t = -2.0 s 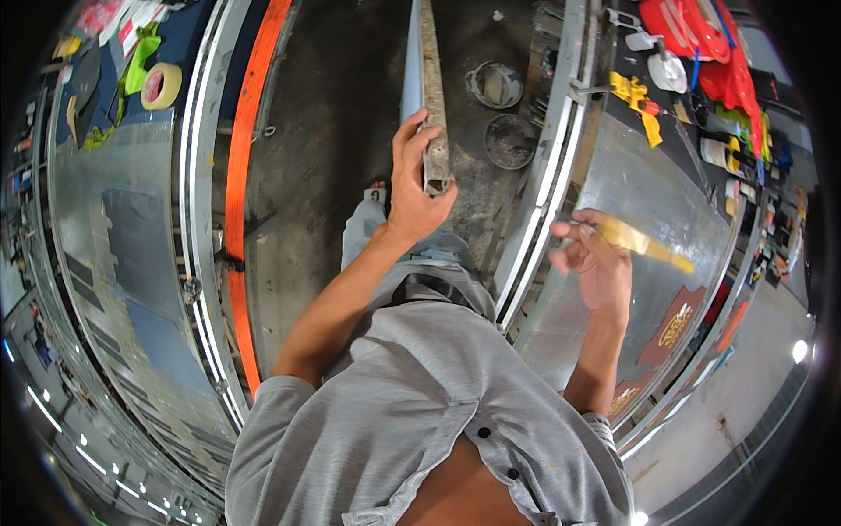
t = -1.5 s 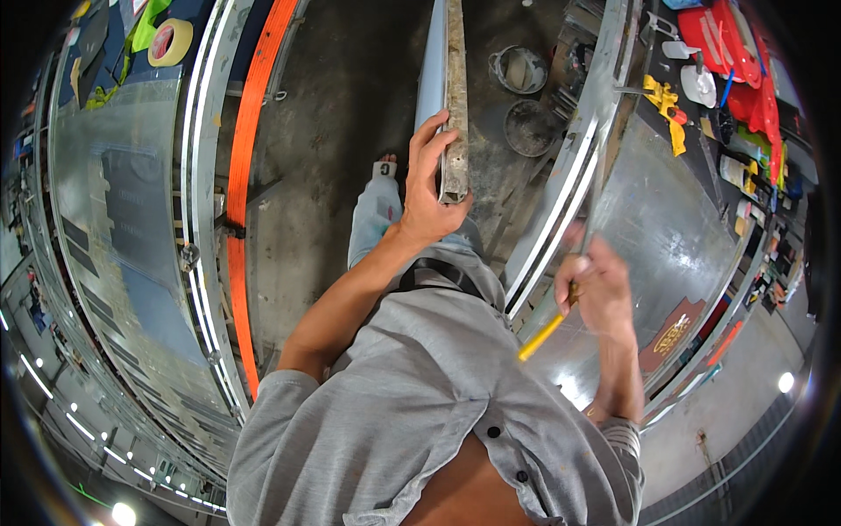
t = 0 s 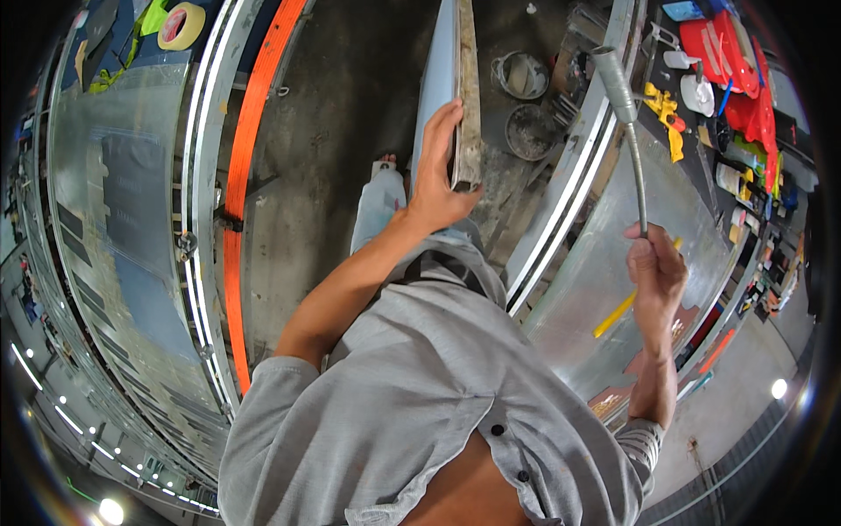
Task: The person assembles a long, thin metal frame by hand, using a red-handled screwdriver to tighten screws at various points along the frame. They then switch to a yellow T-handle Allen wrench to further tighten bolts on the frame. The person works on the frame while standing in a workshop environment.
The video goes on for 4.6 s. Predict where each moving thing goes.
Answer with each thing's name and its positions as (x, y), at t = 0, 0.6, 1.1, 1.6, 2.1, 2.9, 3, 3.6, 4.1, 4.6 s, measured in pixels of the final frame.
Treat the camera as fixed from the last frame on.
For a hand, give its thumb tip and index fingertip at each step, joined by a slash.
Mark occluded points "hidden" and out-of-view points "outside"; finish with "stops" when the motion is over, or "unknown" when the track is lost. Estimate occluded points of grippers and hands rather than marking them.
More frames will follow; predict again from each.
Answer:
yellow T-handle socket wrench: (644, 231) (596, 252) (604, 249) (561, 265) (569, 229) (601, 192) (585, 198) (572, 188) (591, 196) (616, 205)
metal screen-printing frame with pale blue mesh: (455, 95) (467, 92) (471, 91) (481, 121) (489, 120) (505, 118) (498, 118) (508, 109) (512, 115) (509, 130)
left hand: (474, 172)/(469, 108) (492, 184)/(488, 117) (492, 188)/(487, 122) (537, 104)/(555, 48) (544, 120)/(564, 69) (558, 90)/(574, 49) (557, 91)/(572, 47) (558, 94)/(573, 51) (561, 100)/(580, 58) (560, 107)/(582, 76)
right hand: (617, 249)/(615, 241) (616, 259)/(610, 251) (622, 258)/(614, 256) (570, 273)/(552, 294) (573, 229)/(555, 240) (596, 177)/(580, 185) (589, 182)/(574, 190) (570, 189)/(556, 197) (588, 195)/(573, 201) (611, 205)/(600, 205)

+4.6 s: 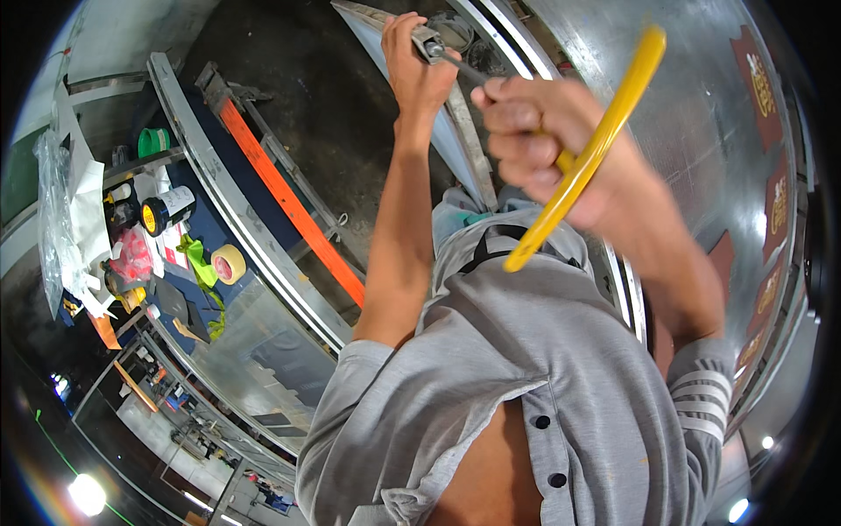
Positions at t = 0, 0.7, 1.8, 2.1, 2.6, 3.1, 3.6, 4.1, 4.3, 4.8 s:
yellow T-handle socket wrench: (497, 92) (491, 140) (469, 115) (469, 104) (458, 129) (476, 96) (595, 203) (609, 3) outside outside
metal screen-printing frame with pale blue mesh: (440, 112) (410, 101) (419, 97) (420, 97) (416, 92) (424, 94) (393, 87) (399, 88) (411, 91) (417, 90)
left hand: (443, 54)/(415, 23) (406, 38)/(371, 12) (420, 29)/(383, 4) (420, 28)/(385, 3) (415, 26)/(380, 2) (422, 23)/(391, 1) (369, 20)/(342, 4) (393, 19)/(358, 2) (403, 15)/outside (404, 10)/outside
right hand: (494, 97)/(487, 110) (500, 150)/(492, 173) (472, 118)/(461, 135) (473, 108)/(461, 128) (459, 124)/(453, 140) (472, 115)/(471, 129) (601, 193)/(595, 203) outside/(633, 3) outside outside

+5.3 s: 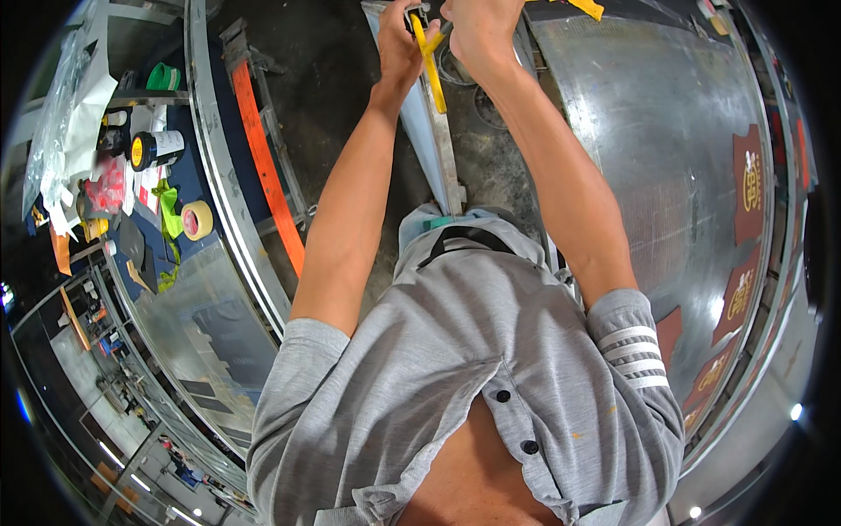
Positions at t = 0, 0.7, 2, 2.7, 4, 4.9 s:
yellow T-handle socket wrench: (444, 32) (489, 19) (512, 100) (561, 127) (557, 155) (568, 172)
left hand: (432, 25)/(419, 2) (453, 22)/outside (456, 126)/(440, 80) (437, 73)/(445, 63) (410, 19)/(395, 34) (253, 263)/(254, 264)
right hand: outside outside/(486, 22) (528, 72)/(528, 118) (570, 71)/(550, 123) (542, 113)/(533, 154) (656, 128)/(641, 167)

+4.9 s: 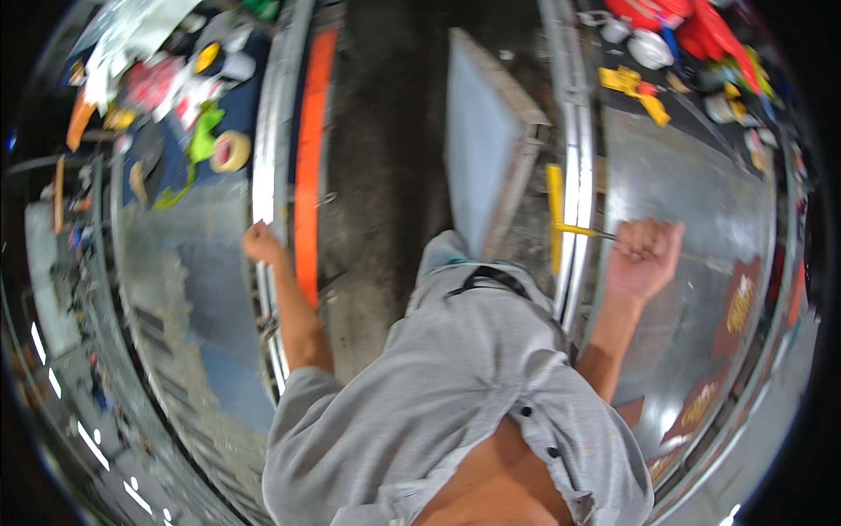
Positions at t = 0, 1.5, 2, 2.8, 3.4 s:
yellow T-handle socket wrench: (610, 237) (625, 215) (669, 163) (661, 125) (661, 125)
metal screen-printing frame with pale blue mesh: (490, 145) (490, 145) (522, 119) (486, 115) (443, 138)
left hand: (262, 220)/(262, 221) (458, 152)/(449, 129) (519, 213)/(499, 173) (493, 181)/(471, 144) (425, 183)/(423, 177)
right hand: (682, 225)/(661, 252) (634, 191)/(632, 196) (664, 151)/(666, 153) (480, 250)/(486, 243) (421, 246)/(427, 252)

